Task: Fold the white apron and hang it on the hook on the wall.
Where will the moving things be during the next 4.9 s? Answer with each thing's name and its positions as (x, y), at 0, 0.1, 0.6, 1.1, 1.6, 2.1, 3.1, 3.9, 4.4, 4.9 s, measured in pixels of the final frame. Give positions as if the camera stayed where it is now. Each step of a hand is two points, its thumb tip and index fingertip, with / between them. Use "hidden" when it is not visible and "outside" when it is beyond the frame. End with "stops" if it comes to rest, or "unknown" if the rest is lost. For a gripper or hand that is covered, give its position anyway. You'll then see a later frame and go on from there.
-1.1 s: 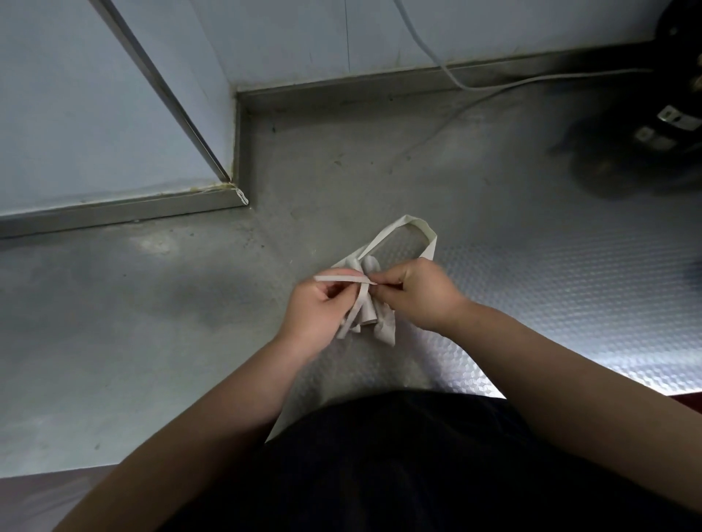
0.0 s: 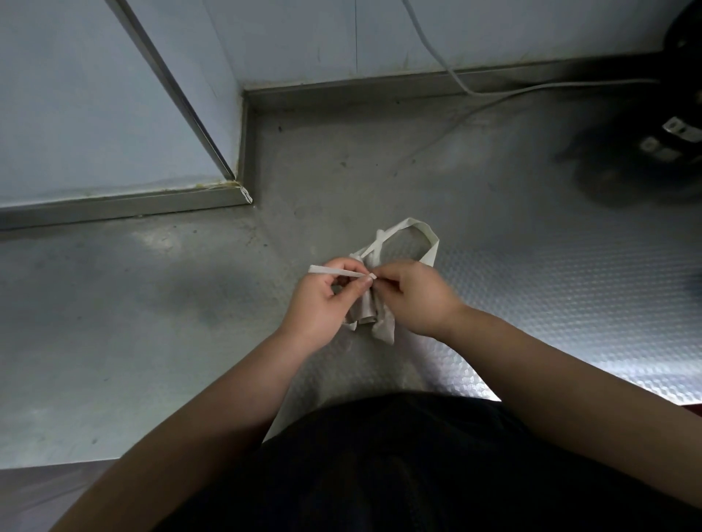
folded white apron: (371, 299) (371, 302) (370, 289) (370, 287) (372, 297) (375, 301) (374, 302) (373, 305) (372, 320) (292, 275)
left hand: (370, 276)/(371, 279) (366, 274)/(368, 277) (353, 273)/(356, 280) (338, 269)/(340, 274) (360, 260)/(363, 266) (377, 271)/(384, 281) (362, 276)/(372, 275) (355, 287)/(353, 292) (350, 312)/(358, 318) (308, 282)/(264, 235)
right hand: (374, 280)/(368, 290) (367, 288)/(370, 299) (388, 269)/(381, 284) (419, 276)/(413, 283) (369, 247)/(359, 230) (367, 247)/(364, 229) (374, 269)/(381, 284) (393, 277)/(393, 288) (377, 283)/(385, 297) (287, 253)/(288, 219)

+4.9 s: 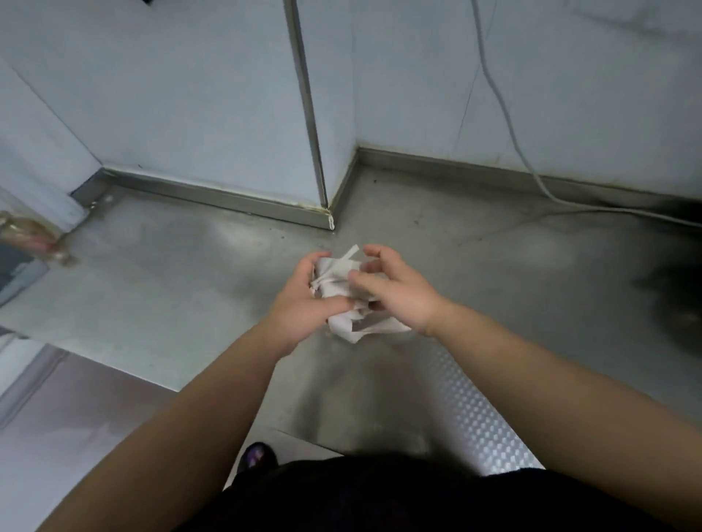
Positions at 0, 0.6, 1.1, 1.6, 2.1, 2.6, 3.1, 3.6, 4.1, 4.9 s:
folded white apron: (343, 290) (166, 93) (137, 171) (91, 151) (60, 141) outside outside outside outside outside
left hand: (353, 299)/(334, 252) (114, 63)/(125, 68) (69, 97)/(55, 93) outside/(52, 13) outside outside unknown
right hand: (346, 270)/(356, 246) (116, 152)/(137, 140) (55, 48)/(70, 70) outside outside outside unknown

